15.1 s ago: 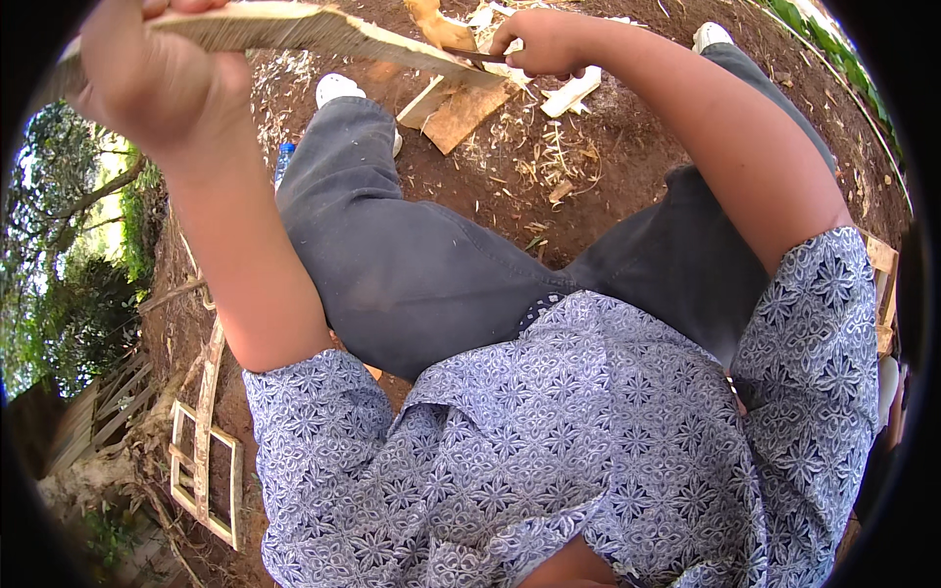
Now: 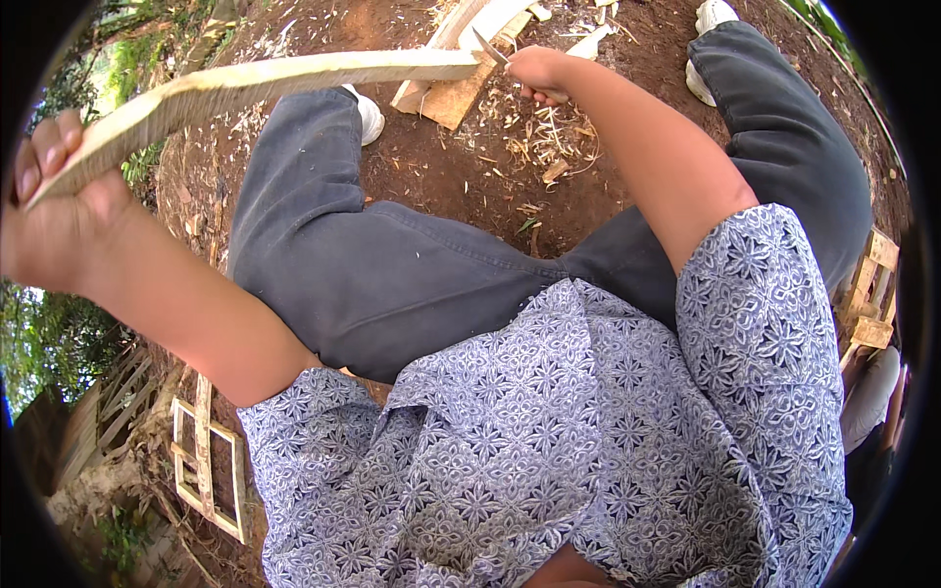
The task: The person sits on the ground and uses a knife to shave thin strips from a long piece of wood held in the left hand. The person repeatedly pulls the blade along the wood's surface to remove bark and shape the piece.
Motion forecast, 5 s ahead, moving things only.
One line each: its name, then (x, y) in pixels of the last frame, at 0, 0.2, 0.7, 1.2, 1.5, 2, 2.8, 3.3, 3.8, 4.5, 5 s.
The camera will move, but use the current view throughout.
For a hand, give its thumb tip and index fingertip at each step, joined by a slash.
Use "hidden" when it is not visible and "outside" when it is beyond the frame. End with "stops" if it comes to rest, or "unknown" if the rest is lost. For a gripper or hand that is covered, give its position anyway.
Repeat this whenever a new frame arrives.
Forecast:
long pale piece of wood: (198, 94) (206, 164) (257, 285) (246, 282) (262, 268) (297, 289) (237, 217) (198, 205) (207, 238) (209, 244) (203, 247)
knife with pale handle: (497, 54) (485, 82) (481, 107) (482, 95) (467, 113) (466, 105) (464, 99) (427, 118) (458, 133) (457, 128) (416, 139)
right hand: (508, 71)/(506, 76) (504, 98)/(496, 95) (497, 117)/(500, 114) (492, 105)/(500, 102) (480, 132)/(481, 122) (483, 119)/(484, 113) (461, 113)/(461, 88) (448, 142)/(442, 113) (477, 151)/(464, 125) (479, 164)/(466, 137) (452, 168)/(436, 134)

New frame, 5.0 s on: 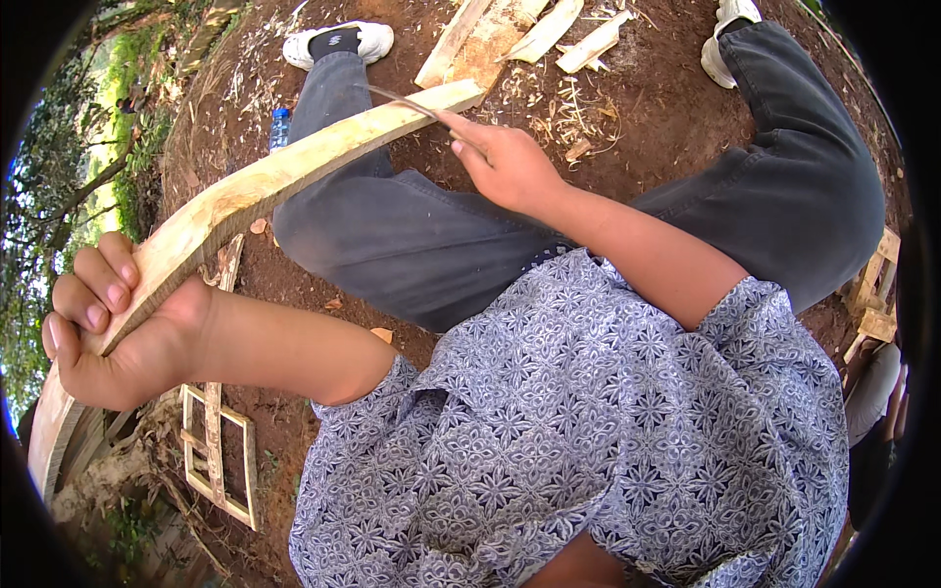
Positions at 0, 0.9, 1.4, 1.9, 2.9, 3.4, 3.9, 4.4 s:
long pale piece of wood: (213, 215) (210, 213) (210, 202) (214, 203) (212, 199) (208, 208) (203, 186) (201, 170)
knife with pale handle: (434, 116) (465, 97) (485, 96) (487, 105) (453, 102) (513, 104) (442, 115) (468, 105)
left hand: (57, 329)/(89, 342) (51, 327)/(81, 336) (44, 321)/(73, 328) (46, 315)/(76, 320) (42, 294)/(69, 299) (51, 316)/(83, 322) (50, 272)/(74, 280) (45, 248)/(63, 258)
right hand: (471, 145)/(454, 111) (492, 139)/(476, 105) (510, 138)/(489, 108) (512, 152)/(502, 148) (485, 121)/(484, 106) (509, 120)/(511, 109) (488, 131)/(487, 111) (489, 131)/(492, 114)

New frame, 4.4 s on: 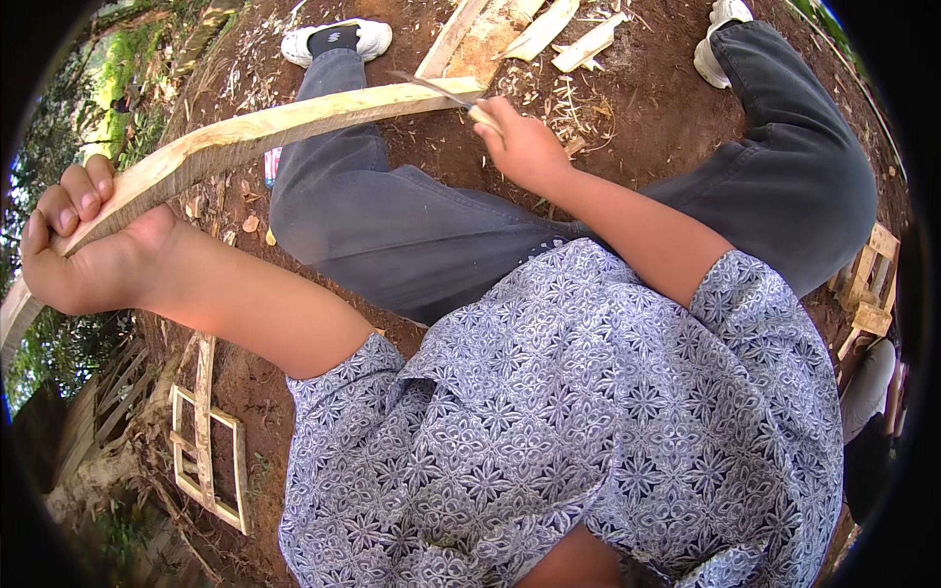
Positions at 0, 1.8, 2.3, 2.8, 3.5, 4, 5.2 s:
long pale piece of wood: (198, 154) hidden hidden (220, 94) (233, 119) (220, 122) (262, 245)
knife with pale handle: (463, 103) (508, 100) (447, 84) (461, 95) (428, 96) (469, 88) (472, 112)
right hand: (483, 129)/(486, 112) (519, 118)/(532, 118) (467, 117)/(476, 102) (478, 124)/(486, 113) (446, 130)/(456, 118) (492, 114)/(482, 87) (487, 120)/(503, 123)

